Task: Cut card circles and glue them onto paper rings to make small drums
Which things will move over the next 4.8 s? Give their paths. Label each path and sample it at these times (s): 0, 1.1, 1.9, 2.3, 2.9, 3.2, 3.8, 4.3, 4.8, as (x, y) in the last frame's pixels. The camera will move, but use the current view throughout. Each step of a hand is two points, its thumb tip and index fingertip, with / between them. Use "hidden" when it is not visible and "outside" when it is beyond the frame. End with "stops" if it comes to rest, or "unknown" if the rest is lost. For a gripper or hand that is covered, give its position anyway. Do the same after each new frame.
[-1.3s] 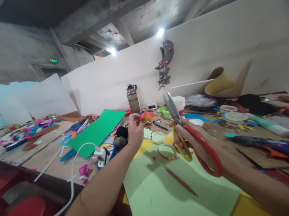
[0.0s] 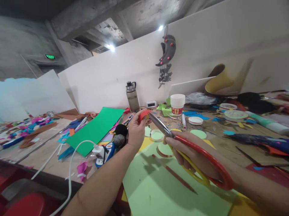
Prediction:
right hand: (165, 137)/(169, 148) (165, 137)/(168, 148) (164, 137)/(171, 148) (165, 139)/(174, 150) (162, 145)/(171, 151) (161, 145)/(171, 149) (162, 142)/(167, 147) (160, 144)/(170, 148) (162, 145)/(170, 150)

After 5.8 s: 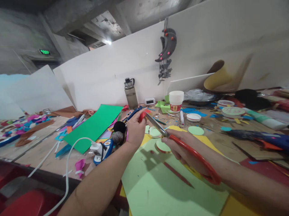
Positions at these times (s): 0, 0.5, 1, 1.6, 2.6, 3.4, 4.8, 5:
scissors with red and yellow handles: (173, 139) (174, 138) (173, 138) (171, 139) (179, 122) (178, 125) (174, 125) (174, 125)
red paper ring with yellow card circle: (144, 115) (145, 115) (145, 115) (143, 114) (145, 117) (145, 119) (146, 121) (146, 121)
left hand: (146, 116)/(147, 108) (146, 117)/(148, 108) (147, 118)/(148, 109) (145, 117)/(147, 109) (147, 114)/(146, 112) (147, 116)/(148, 114) (150, 117)/(149, 115) (150, 117)/(149, 116)
right hand: (162, 139)/(170, 146) (163, 138)/(170, 146) (163, 139)/(171, 147) (160, 145)/(168, 146) (183, 123)/(174, 115) (181, 127)/(172, 118) (189, 128)/(169, 118) (187, 129)/(169, 119)

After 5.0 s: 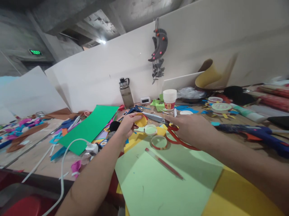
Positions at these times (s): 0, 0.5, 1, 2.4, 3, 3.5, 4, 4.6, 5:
scissors with red and yellow handles: (167, 123) (167, 123) (166, 124) (167, 124) (173, 114) (165, 119) (166, 119) (169, 118) (170, 118)
red paper ring with yellow card circle: (140, 120) (140, 121) (140, 121) (139, 123) (147, 121) (155, 127) (159, 129) (157, 128) (155, 128)
left hand: (144, 116)/(144, 115) (143, 116)/(143, 117) (144, 117)/(144, 118) (142, 118)/(144, 117) (148, 118)/(151, 117) (158, 125)/(159, 124) (159, 128)/(162, 125) (156, 129)/(163, 126) (156, 128)/(161, 125)
right hand: (179, 126)/(163, 117) (173, 125)/(164, 118) (173, 126)/(163, 119) (179, 126)/(165, 120) (163, 118)/(163, 107) (164, 126)/(159, 112) (164, 125)/(159, 112) (161, 126)/(161, 112) (160, 125)/(161, 113)

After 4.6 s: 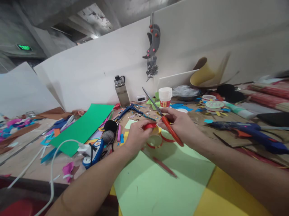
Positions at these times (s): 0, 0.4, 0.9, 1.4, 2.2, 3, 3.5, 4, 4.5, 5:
red paper ring with yellow card circle: (151, 127) (150, 127) (135, 118) (134, 117) (136, 121) (136, 121) (135, 119) (149, 126) (143, 120) (142, 120)
left hand: (151, 128)/(158, 125) (150, 127)/(156, 124) (135, 112)/(135, 110) (134, 111)/(134, 110) (139, 115)/(139, 114) (138, 115)/(139, 115) (137, 113)/(138, 113) (148, 126)/(154, 121) (143, 115)/(144, 114) (143, 115)/(141, 114)
right hand: (156, 125)/(155, 111) (154, 124)/(155, 112) (161, 120)/(159, 111) (167, 122)/(160, 114) (170, 122)/(160, 114) (174, 121)/(158, 113) (169, 120)/(162, 113) (157, 123)/(155, 110) (155, 124)/(154, 111) (154, 126)/(152, 115)

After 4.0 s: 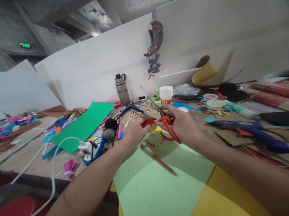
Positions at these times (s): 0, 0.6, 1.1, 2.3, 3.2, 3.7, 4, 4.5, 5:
red paper ring with yellow card circle: (149, 124) (144, 118) (142, 118) (131, 112) (132, 113) stops
left hand: (148, 124)/(155, 120) (143, 113)/(144, 113) (143, 113)/(141, 112) (134, 108)/(133, 106) (134, 112)/(135, 108) (135, 109)/(135, 108) (134, 110)/(133, 108) (136, 109)/(135, 108) (137, 110)/(136, 108)
right hand: (157, 121)/(156, 108) (156, 123)/(155, 110) (155, 124)/(153, 114) (169, 120)/(162, 113) (170, 122)/(159, 115) (172, 123)/(160, 114) (168, 120)/(161, 112) stops

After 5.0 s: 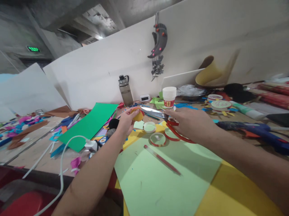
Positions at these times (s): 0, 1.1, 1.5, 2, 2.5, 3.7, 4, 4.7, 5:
scissors with red and yellow handles: (166, 118) (166, 119) (166, 119) (166, 119) (165, 120) (162, 116) (163, 116) (171, 119) (174, 137)
red paper ring with yellow card circle: (137, 114) (137, 114) (139, 116) (140, 117) (139, 116) (153, 126) (156, 127) (139, 117) (131, 115)
left hand: (141, 110)/(140, 108) (141, 111)/(139, 108) (143, 111)/(139, 108) (143, 112)/(140, 108) (142, 112)/(140, 109) (155, 127)/(158, 121) (157, 128)/(159, 124) (140, 110)/(138, 111) (131, 108)/(129, 108)
right hand: (171, 121)/(164, 112) (171, 121)/(165, 114) (174, 121)/(164, 113) (175, 122)/(162, 113) (176, 123)/(163, 116) (161, 124)/(157, 112) (160, 123)/(156, 111) (166, 129)/(159, 116) (181, 141)/(172, 141)

